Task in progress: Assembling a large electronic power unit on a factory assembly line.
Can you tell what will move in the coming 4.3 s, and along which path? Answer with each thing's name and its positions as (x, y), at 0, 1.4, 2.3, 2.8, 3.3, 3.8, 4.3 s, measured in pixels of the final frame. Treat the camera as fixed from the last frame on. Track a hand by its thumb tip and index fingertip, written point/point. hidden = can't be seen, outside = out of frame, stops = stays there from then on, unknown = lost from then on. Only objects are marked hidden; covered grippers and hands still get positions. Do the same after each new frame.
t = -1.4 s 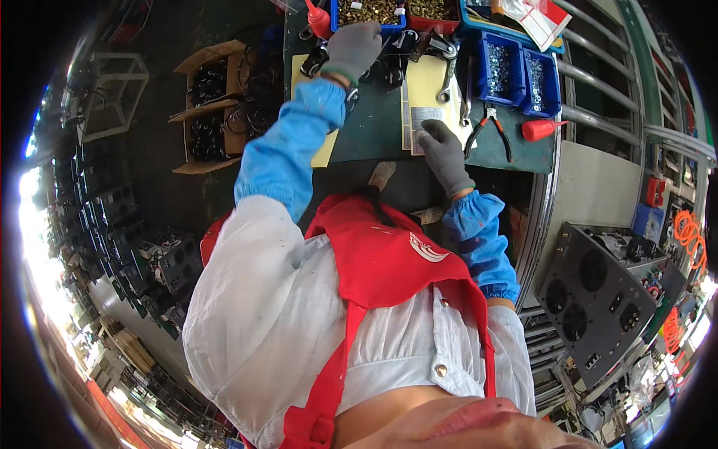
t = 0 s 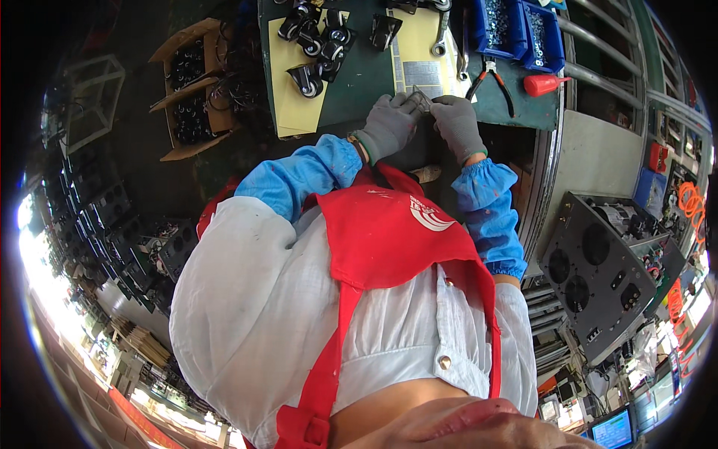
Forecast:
silver rectangular label sticker: (418, 101) (534, 267) (562, 308) (589, 310) stops
metal tweezers: (424, 97) (508, 266) (555, 323) (577, 322) stops
left hand: (409, 126)/(418, 107) (551, 266)/(547, 262) (567, 302)/(568, 295) (594, 303)/(596, 297) stops
right hand: (432, 105)/(429, 107) (530, 269)/(523, 253) (554, 317)/(550, 314) (581, 315)/(580, 311) stops

